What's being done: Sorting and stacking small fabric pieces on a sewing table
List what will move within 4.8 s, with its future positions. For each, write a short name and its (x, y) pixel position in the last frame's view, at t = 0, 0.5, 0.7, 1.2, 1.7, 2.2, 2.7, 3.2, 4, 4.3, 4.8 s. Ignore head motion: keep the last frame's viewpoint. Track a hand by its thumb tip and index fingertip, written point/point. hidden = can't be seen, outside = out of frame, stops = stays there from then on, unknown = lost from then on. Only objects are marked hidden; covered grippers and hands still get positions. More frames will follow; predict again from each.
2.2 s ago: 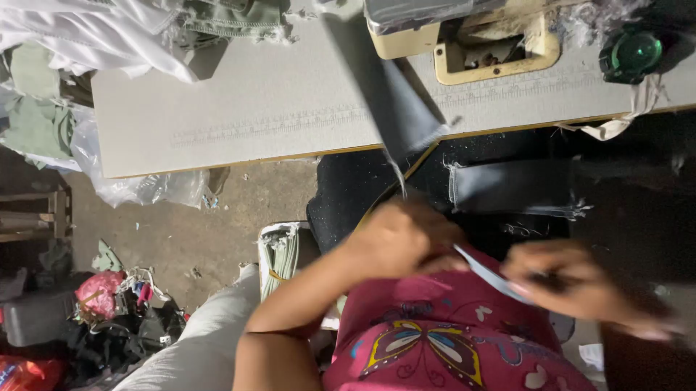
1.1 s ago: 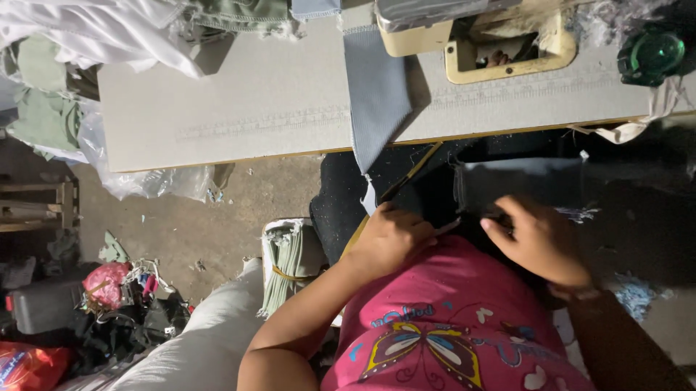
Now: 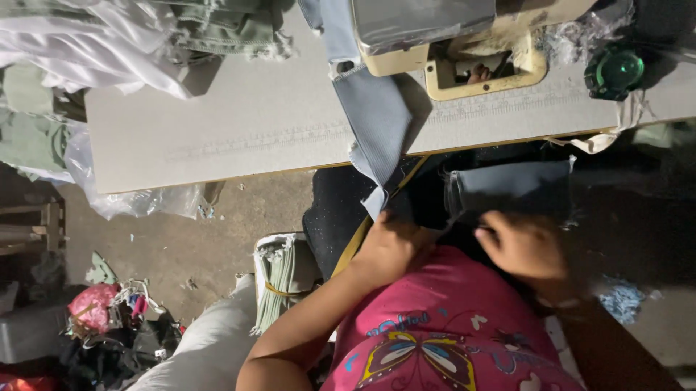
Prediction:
gray-blue fabric rectangle: (375, 122) (373, 124) (545, 302) (509, 192) (506, 189) (506, 189) hidden hidden hidden hidden hidden
gray-blue fabric rectangle: (339, 30) (339, 30) (373, 134) (369, 129) (371, 133) (528, 236) (510, 193) (508, 195) hidden hidden hidden
gray-blue fabric rectangle: hidden hidden hidden (283, 62) (283, 62) (283, 62) (314, 139) (313, 149) (508, 195) stops
gray-blue fabric rectangle: hidden hidden hidden hidden hidden (324, 44) (324, 44) (324, 44) (354, 116) (355, 115) (534, 314)
gray-blue fabric rectangle: hidden hidden hidden hidden hidden hidden hidden hidden (284, 25) (284, 25) (385, 138)
left hand: (428, 243)/(430, 239) (464, 279)/(444, 251) (419, 247)/(400, 227) (421, 234)/(412, 229) (431, 247)/(426, 247) (374, 216)/(374, 218) (411, 243)/(404, 228) (432, 267)/(436, 260) (423, 236)/(412, 234) (434, 242)/(424, 242) (418, 256)/(412, 230)
right hand: (483, 230)/(492, 221) (507, 286)/(507, 293) (651, 330)/(649, 335) (545, 218)/(560, 191) (476, 247)/(478, 219) (608, 221)/(596, 219) (517, 227)/(535, 208) (462, 273)/(455, 238) (522, 226)/(539, 203) (472, 230)/(473, 216) (659, 335)/(639, 333)

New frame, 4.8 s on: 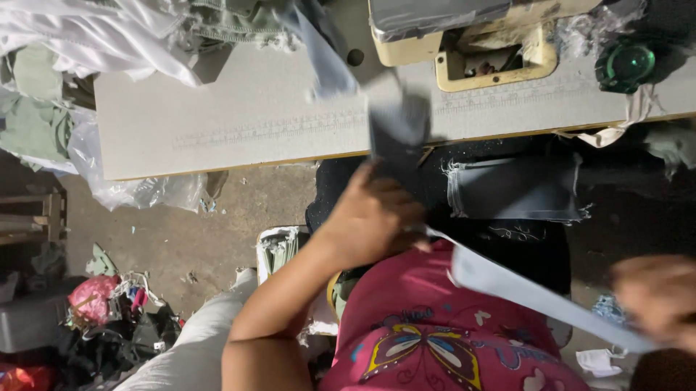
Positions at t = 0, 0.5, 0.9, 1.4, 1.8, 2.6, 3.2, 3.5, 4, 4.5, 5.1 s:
gray-blue fabric rectangle: (544, 299) (511, 191) (512, 188) (512, 188) (512, 188) hidden hidden hidden hidden hidden hidden
gray-blue fabric rectangle: (394, 128) (332, 118) (336, 117) (347, 123) (349, 121) (520, 201) (519, 186) (519, 186) hidden hidden hidden
gray-blue fabric rectangle: hidden (289, 31) (289, 31) (289, 31) (289, 31) (307, 69) (321, 109) (324, 116) (529, 183) (515, 190) (515, 190)
gray-blue fabric rectangle: hidden hidden hidden hidden hidden hidden (305, 8) (305, 8) (359, 89) (356, 111) (547, 315)
left hand: (425, 246)/(420, 220) (414, 224)/(404, 225) (430, 240)/(416, 236) (437, 242)/(430, 228) (403, 193)/(416, 179) (392, 204)/(384, 198) (428, 228)/(425, 230) (459, 247)/(450, 239) (411, 214)/(389, 215) (433, 238)/(432, 232) (440, 264)/(418, 236)
right hand: (665, 326)/(644, 325) (559, 217)/(570, 192) (472, 223)/(481, 219) (549, 282)/(549, 285) (487, 236)/(480, 228) (596, 207)/(593, 190) (479, 220)/(481, 209) (486, 259)/(481, 240) (607, 190)/(608, 181) (480, 225)/(493, 227) (674, 324)/(620, 303)

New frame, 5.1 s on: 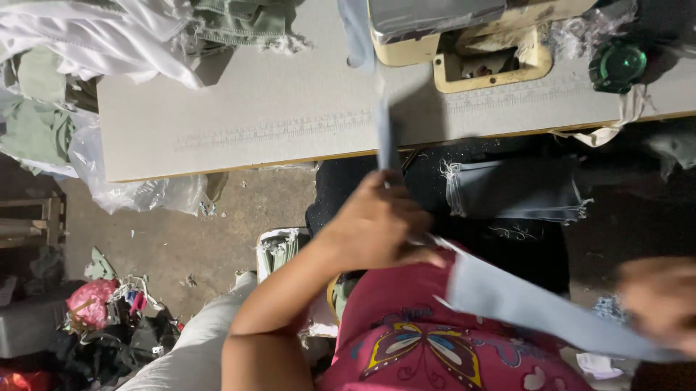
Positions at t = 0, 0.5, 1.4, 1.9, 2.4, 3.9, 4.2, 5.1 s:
gray-blue fabric rectangle: (549, 310) (511, 187) (512, 184) (512, 184) hidden hidden hidden hidden
gray-blue fabric rectangle: (357, 35) (354, 89) (356, 85) (518, 271) (520, 179) (506, 178) hidden hidden
gray-blue fabric rectangle: hidden hidden hidden hidden (372, 95) (551, 218) (513, 186) (520, 178)
gray-blue fabric rectangle: hidden hidden hidden hidden hidden (364, 90) (364, 109) (377, 110)
left hand: (442, 262)/(419, 235) (424, 231)/(415, 226) (438, 246)/(441, 244) (447, 243)/(426, 229) (412, 207)/(403, 212) (383, 207)/(363, 211) (406, 220)/(400, 216) (479, 274)/(466, 249)
right hand: (675, 318)/(621, 300) (562, 213)/(577, 188) (474, 244)/(473, 210) (617, 284)/(617, 298) (592, 189)/(591, 175) (541, 176)/(543, 172) (573, 210)/(579, 193) (523, 283)/(527, 286)

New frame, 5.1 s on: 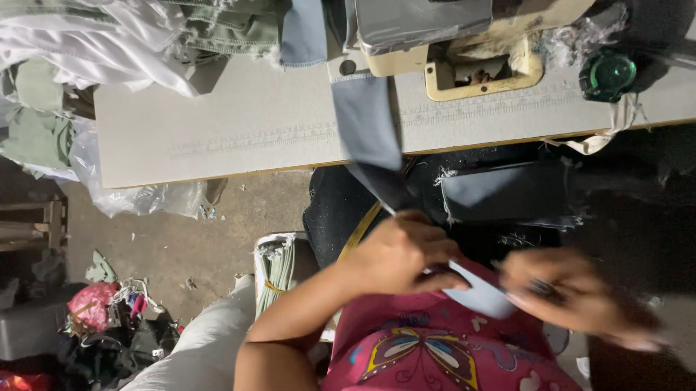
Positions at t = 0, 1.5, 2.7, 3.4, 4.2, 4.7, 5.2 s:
gray-blue fabric rectangle: (368, 125) (514, 190) hidden hidden hidden hidden hidden
gray-blue fabric rectangle: (304, 33) (356, 139) (513, 195) (499, 190) hidden hidden hidden
gray-blue fabric rectangle: hidden (335, 32) (356, 135) (356, 136) (519, 192) (512, 192) (512, 192)
gray-blue fabric rectangle: hidden hidden (306, 36) (306, 36) (320, 99) (327, 136) (531, 293)
gray-blue fabric rectangle: hidden hidden hidden hidden hidden (302, 47) (320, 76)
left hand: (467, 288)/(455, 262) (430, 260)/(431, 255) (429, 254)/(419, 249) (435, 252)/(416, 247) (413, 229)/(405, 230) (432, 254)/(427, 250) (402, 255)/(403, 248)
right hand: (511, 296)/(514, 299) (480, 269)/(478, 223) (471, 234)/(484, 240) (509, 192)/(523, 164) (594, 207)/(598, 195) (476, 226)/(490, 232) (644, 300)/(628, 305)

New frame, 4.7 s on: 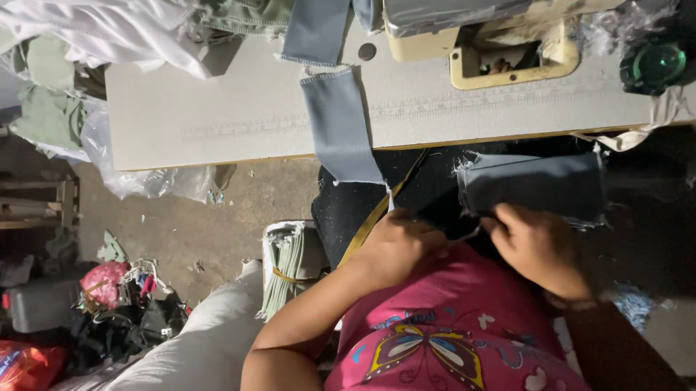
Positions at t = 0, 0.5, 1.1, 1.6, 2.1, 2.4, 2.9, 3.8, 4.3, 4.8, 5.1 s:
gray-blue fabric rectangle: (340, 126) (552, 298) (534, 187) (532, 191) (532, 191) (532, 191) hidden hidden hidden hidden hidden
gray-blue fabric rectangle: (318, 30) (335, 62) (350, 117) (353, 117) (357, 127) (518, 322) (525, 190) (537, 189) hidden hidden hidden
gray-blue fabric rectangle: hidden hidden hidden hidden hidden (368, 148) (360, 108) (537, 324) (528, 189) (537, 184) (537, 184)
gray-blue fabric rectangle: hidden hidden hidden hidden hidden hidden hidden (368, 16) (386, 95) (394, 98) (414, 111)
left hand: (444, 251)/(439, 246) (415, 251)/(416, 244) (422, 251)/(417, 242) (436, 258)/(439, 253) (454, 295)/(465, 276) (417, 279)/(408, 272) (422, 229)/(412, 226) (448, 278)/(434, 261) (432, 226)/(427, 223) (450, 244)/(446, 234) (459, 281)/(444, 254)
right hand: (490, 223)/(504, 230) (669, 309)/(649, 312) (553, 230)/(578, 211) (500, 261)/(500, 224) (511, 304)/(489, 239) (679, 350)/(623, 347) (604, 211)/(614, 188) (627, 347)/(623, 351) (579, 217)/(596, 191) (492, 231)/(500, 209) (538, 295)/(542, 293)

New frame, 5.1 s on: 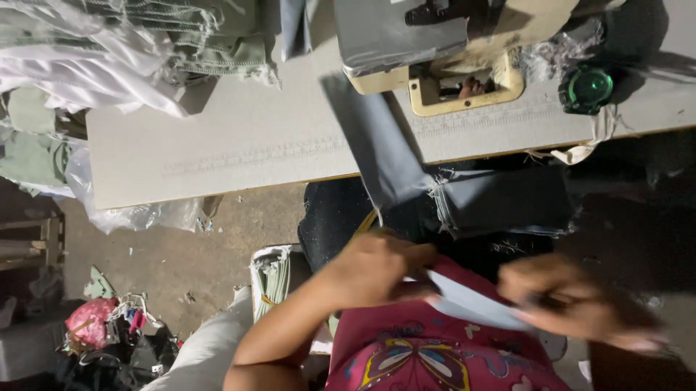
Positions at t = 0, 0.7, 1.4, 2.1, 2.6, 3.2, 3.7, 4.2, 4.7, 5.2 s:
gray-blue fabric rectangle: (377, 141) (505, 201) (511, 201) (511, 201) hidden hidden hidden hidden hidden hidden
gray-blue fabric rectangle: (294, 27) (363, 117) (369, 119) (370, 119) (551, 237) (506, 202) (506, 202) hidden hidden hidden
gray-blue fabric rectangle: hidden (304, 39) (304, 39) (304, 39) (367, 130) (367, 140) (370, 147) (517, 194) (507, 202) (507, 202)
gray-blue fabric rectangle: hidden hidden hidden hidden (313, 35) (317, 38) (317, 38) (331, 82) (321, 110) (328, 117)
left hand: (437, 297)/(423, 270) (419, 253)/(417, 247) (431, 262)/(430, 256) (451, 299)/(452, 274) (353, 236)/(352, 241) (409, 275)/(411, 275) (454, 301)/(450, 280) (391, 241)/(383, 242) (427, 261)/(418, 258) (445, 299)/(429, 264)
right hand: (514, 305)/(518, 302) (556, 233)/(580, 201) (465, 245)/(476, 238) (466, 302)/(455, 254) (642, 211)/(632, 202) (477, 252)/(491, 246) (476, 294)/(479, 299) (582, 207)/(579, 194) (465, 240)/(470, 229) (475, 302)/(476, 299)

